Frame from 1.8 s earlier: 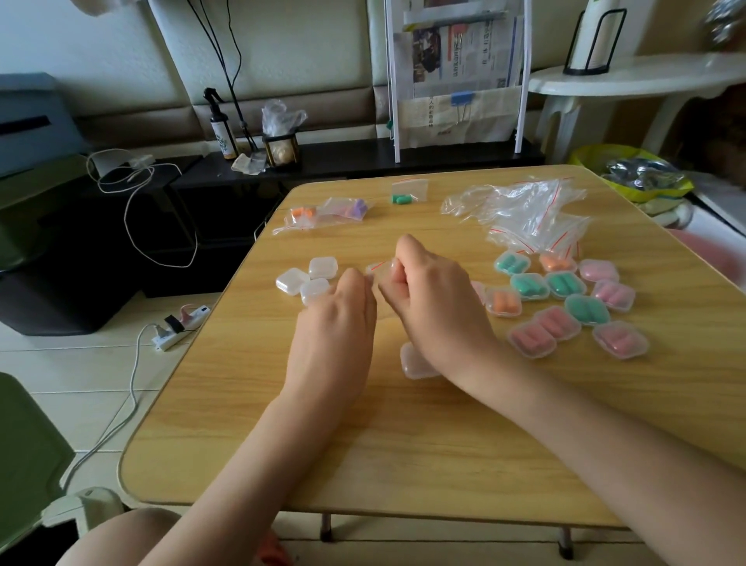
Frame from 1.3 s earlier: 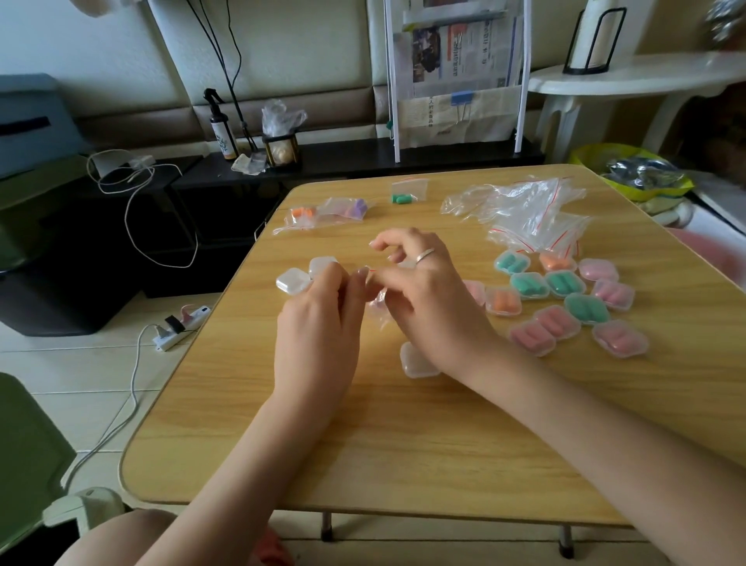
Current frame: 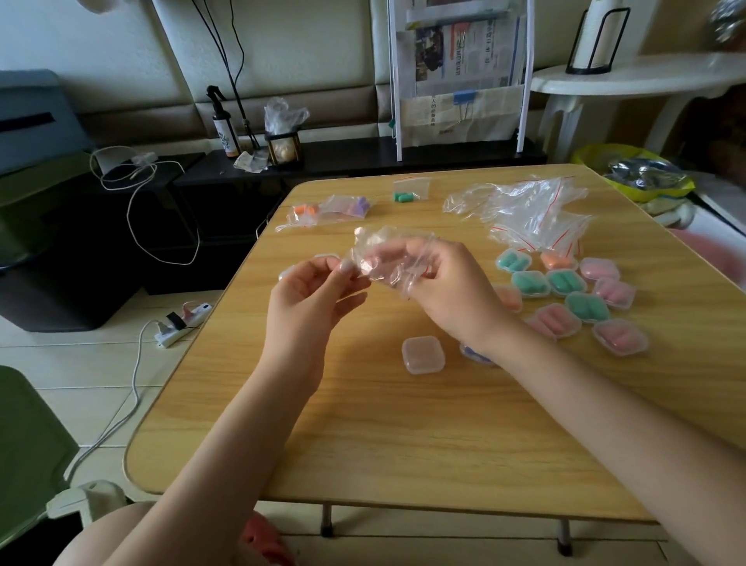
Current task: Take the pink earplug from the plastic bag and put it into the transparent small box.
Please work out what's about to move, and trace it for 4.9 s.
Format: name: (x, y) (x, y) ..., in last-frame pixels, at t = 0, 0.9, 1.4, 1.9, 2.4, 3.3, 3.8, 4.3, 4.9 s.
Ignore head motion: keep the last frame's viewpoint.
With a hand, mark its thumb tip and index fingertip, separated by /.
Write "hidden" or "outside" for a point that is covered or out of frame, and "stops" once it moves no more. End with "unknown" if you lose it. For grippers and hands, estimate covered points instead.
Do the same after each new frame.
clear zip bag: (390, 259) (363, 257) (350, 257) (483, 227) (486, 236) stops
pair of pink earplugs: (367, 257) (370, 261) (387, 241) (488, 211) (428, 236) hidden hidden hidden hidden
small transparent box: (423, 355) (423, 355) (423, 355) (423, 355) (388, 308) (377, 302) (381, 298) (383, 298) (367, 290)
left hand: (350, 266)/(352, 269) (316, 266)/(312, 265) (309, 268)/(301, 270) (451, 373)/(449, 326) (415, 321)/(401, 278) (390, 317)/(389, 264) (405, 313)/(381, 280) (407, 328)/(388, 288) (362, 274)/(377, 292)
right hand: (383, 275)/(365, 251) (363, 275)/(360, 272) (383, 245)/(381, 248) (485, 208)/(490, 208) (424, 246)/(443, 243) (363, 286)/(398, 310) (366, 275)/(385, 311) (376, 278)/(385, 314) (378, 291)/(361, 267)

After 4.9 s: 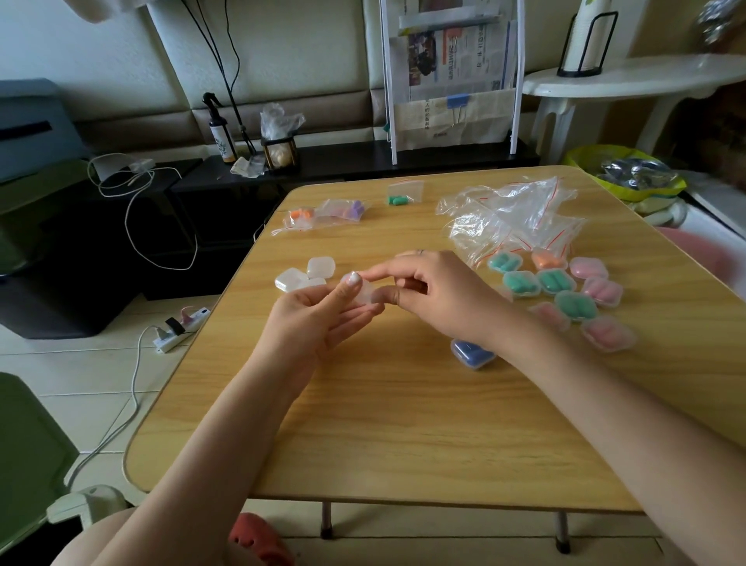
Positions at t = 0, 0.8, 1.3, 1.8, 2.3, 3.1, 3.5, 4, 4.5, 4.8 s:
pair of pink earplugs: hidden (387, 260) (370, 275) (360, 280) (363, 287) (366, 289) (393, 272) (413, 312) (426, 317) (426, 317)
small transparent box: (360, 292) (358, 285) (365, 278) (359, 279) (364, 283) (367, 285) (393, 271) (413, 310) (426, 316) (426, 316)
small transparent box: (314, 288) (314, 288) (314, 288) (314, 288) (314, 288) (314, 288) (314, 288) (316, 292) (331, 296) (344, 299)
left hand: (355, 276)/(370, 293) (358, 282)/(348, 271) (363, 281)/(357, 277) (363, 284)/(357, 279) (357, 283)/(368, 279) (350, 278)/(372, 287) (345, 274)/(379, 285) (326, 300)/(322, 257) (340, 298)/(338, 271) (354, 305)/(359, 275)
right hand: (371, 293)/(355, 269) (384, 268)/(382, 259) (366, 278)/(374, 271) (366, 274)/(354, 275) (371, 292)/(373, 288) (377, 273)/(361, 246) (384, 272)/(373, 257) (399, 305)/(391, 305) (406, 248)/(386, 252) (405, 213)/(384, 180)

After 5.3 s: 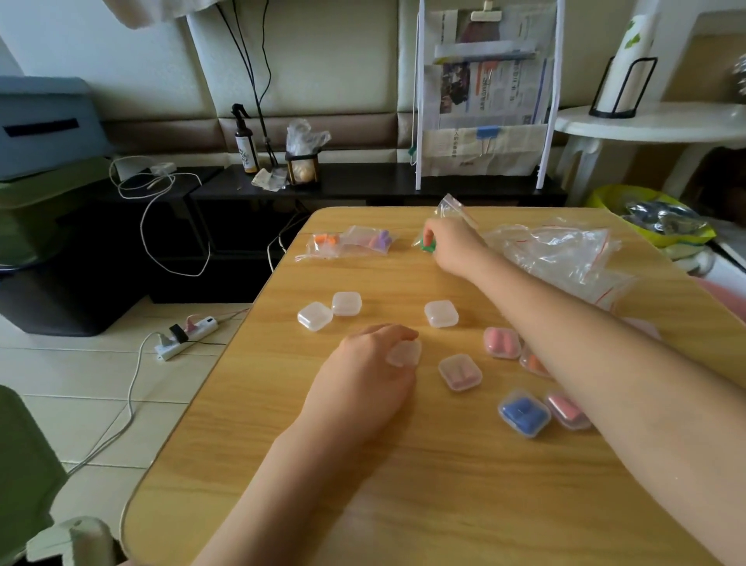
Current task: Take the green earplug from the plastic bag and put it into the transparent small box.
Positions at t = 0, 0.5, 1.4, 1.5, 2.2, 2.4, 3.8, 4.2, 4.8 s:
clear zip bag: (442, 222) (441, 240) (388, 303) (389, 305) (385, 317) (387, 313) (391, 334) (394, 332) (408, 301)
pair of green earplugs: (429, 246) (431, 257) (356, 318) (349, 317) (355, 336) (359, 335) hidden (395, 351) (371, 288)
small transparent box: (403, 352) (426, 384) (435, 406) stops
left hand: (410, 354)/(421, 324) (435, 367)/(428, 336) (352, 298)/(369, 304) (338, 297)/(361, 302) (328, 304)/(331, 309) (319, 292)/(319, 306) (372, 321)/(369, 360) (374, 311)/(365, 345) (348, 294)/(353, 288)
right hand: (441, 247)/(426, 244) (428, 260)/(427, 255) (417, 300)/(415, 295) (416, 304)/(418, 298) (416, 301)/(418, 305) (414, 295)/(423, 304) (390, 309)/(414, 339) (399, 332)/(391, 343) (381, 314)/(390, 247)

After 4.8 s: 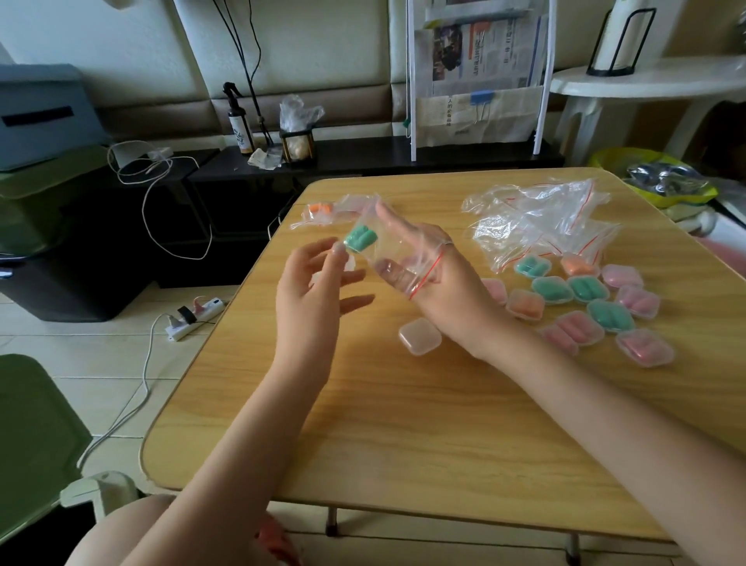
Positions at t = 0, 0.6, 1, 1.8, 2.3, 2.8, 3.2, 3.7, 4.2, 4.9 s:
clear zip bag: (394, 247) (403, 261) (372, 257) (363, 268) (455, 212) (460, 243) stops
pair of green earplugs: (360, 238) (377, 260) (379, 266) (401, 257) (493, 206) (460, 241) (435, 281) (435, 274) (421, 283) (420, 284)
small transparent box: (420, 336) (420, 336) (420, 336) (420, 336) (420, 336) (410, 321) (397, 295) (387, 270) (366, 269) (368, 269)
left hand: (339, 246)/(344, 242) (361, 265)/(370, 268) (327, 263)/(333, 272) (343, 263)/(334, 261) (392, 275)/(375, 268) (423, 335)/(420, 299) (417, 315)/(397, 274) (379, 266)/(383, 263) (352, 257)/(392, 276) (368, 259)/(391, 270)
right hand: (370, 262)/(377, 200) (372, 269)/(369, 246) (386, 259)/(379, 274) (399, 250)/(396, 268) (488, 200)/(492, 225) (465, 226)/(462, 237) (430, 267)/(414, 284) (428, 265)/(438, 289) (381, 274)/(366, 255) (382, 276)/(367, 247)

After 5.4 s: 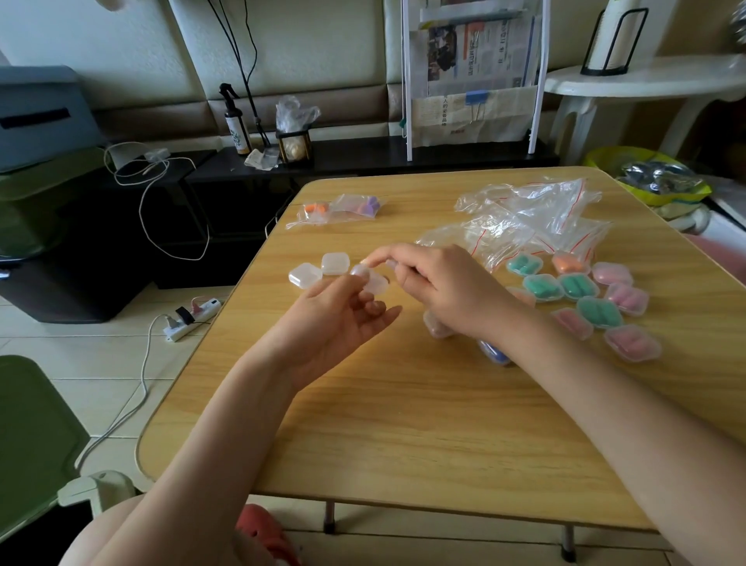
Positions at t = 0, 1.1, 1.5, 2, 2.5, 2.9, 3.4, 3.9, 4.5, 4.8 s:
pair of green earplugs: hidden (410, 281) (401, 290) (410, 285) (419, 267) (425, 253) (394, 268) (383, 269) (371, 265) (372, 272)
small transparent box: (371, 280) (366, 273) (360, 282) (366, 268) (400, 294) (368, 275) (369, 268) (357, 264) (364, 269) (371, 269)
left hand: (371, 269)/(390, 285) (361, 267)/(376, 279) (363, 267)/(377, 285) (358, 257)/(375, 270) (390, 286)/(420, 299) (363, 271)/(381, 281) (367, 271)/(384, 277) (358, 271)/(371, 271) (364, 274)/(363, 274) (365, 271)/(375, 279)
right hand: (390, 261)/(370, 258) (383, 266)/(369, 257) (364, 287)/(346, 232) (370, 280)/(363, 239) (408, 236)/(396, 245) (416, 244)/(387, 235) (365, 276)/(393, 281) (408, 255)/(362, 254) (383, 262)/(378, 246) (386, 271)/(383, 266)

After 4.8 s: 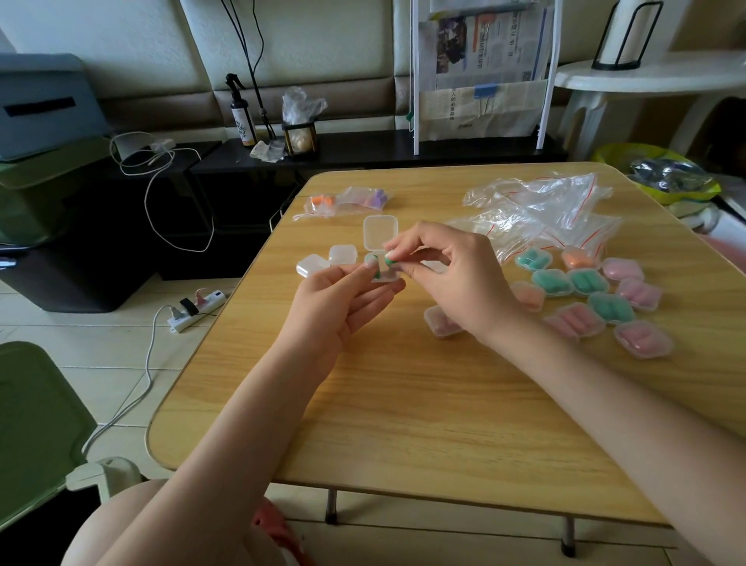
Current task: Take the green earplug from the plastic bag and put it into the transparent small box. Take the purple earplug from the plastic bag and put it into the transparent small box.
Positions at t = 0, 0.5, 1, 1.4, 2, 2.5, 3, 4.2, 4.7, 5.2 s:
pair of green earplugs: (381, 264) (372, 264) (389, 274) (382, 270) (381, 268) (385, 272) (391, 271) (428, 278) (452, 289) (452, 289)
small transparent box: (380, 260) (375, 260) (390, 267) (384, 265) (383, 263) (385, 265) (392, 266) (430, 277) (452, 289) (452, 289)
small transparent box: hidden hidden hidden (433, 263) (433, 263) (433, 263) (433, 263) (433, 263) (428, 261) (415, 268)
left hand: (374, 263)/(384, 272) (372, 266)/(382, 272) (384, 269)/(397, 280) (377, 270)/(391, 277) (375, 266)/(385, 278) (376, 267)/(386, 277) (383, 267)/(392, 279) (347, 275)/(352, 266) (360, 288)/(362, 266) (411, 300)/(423, 249)
right hand: (395, 263)/(392, 258) (387, 273)/(377, 270) (398, 249)/(382, 217) (388, 269)/(379, 256) (408, 255)/(379, 244) (406, 261)/(385, 259) (419, 232)/(406, 188) (416, 288)/(419, 278) (422, 261)/(416, 253) (442, 249)/(442, 261)

